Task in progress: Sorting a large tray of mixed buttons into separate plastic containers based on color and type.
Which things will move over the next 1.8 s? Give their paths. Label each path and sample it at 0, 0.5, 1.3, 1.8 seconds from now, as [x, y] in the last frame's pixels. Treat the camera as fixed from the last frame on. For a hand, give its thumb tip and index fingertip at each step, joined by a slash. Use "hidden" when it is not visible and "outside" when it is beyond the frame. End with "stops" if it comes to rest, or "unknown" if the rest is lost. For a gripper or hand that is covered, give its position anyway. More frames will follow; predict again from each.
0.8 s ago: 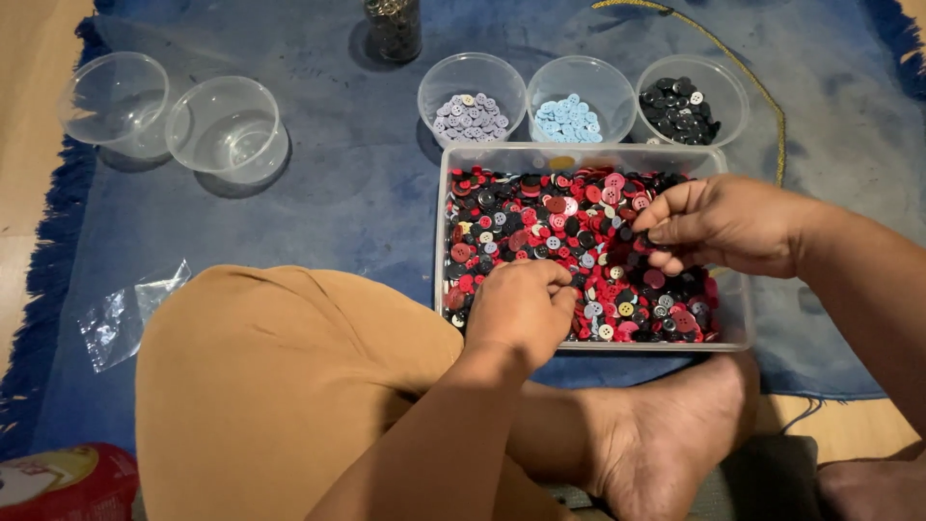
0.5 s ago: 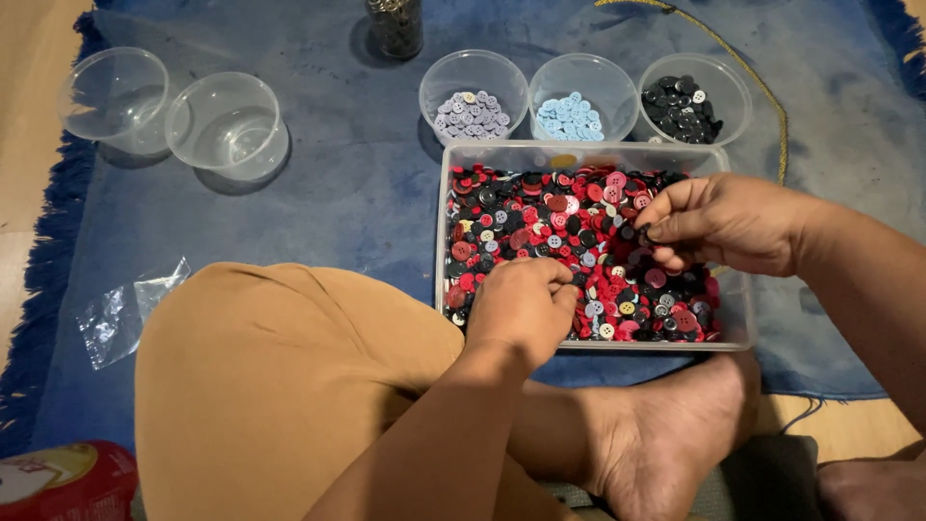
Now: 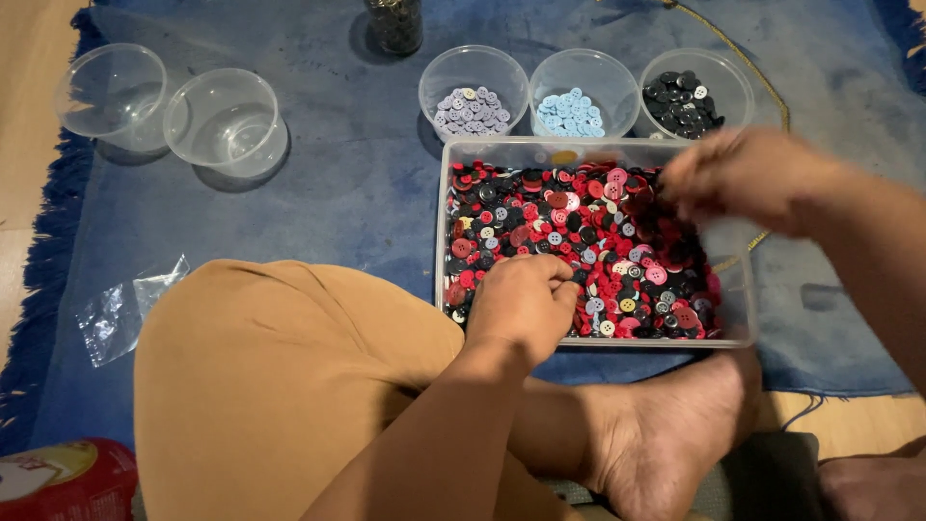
right hand: [680, 193]/[670, 187] [658, 274]/[645, 263] [627, 299]/[623, 293] [645, 300]/[640, 285]

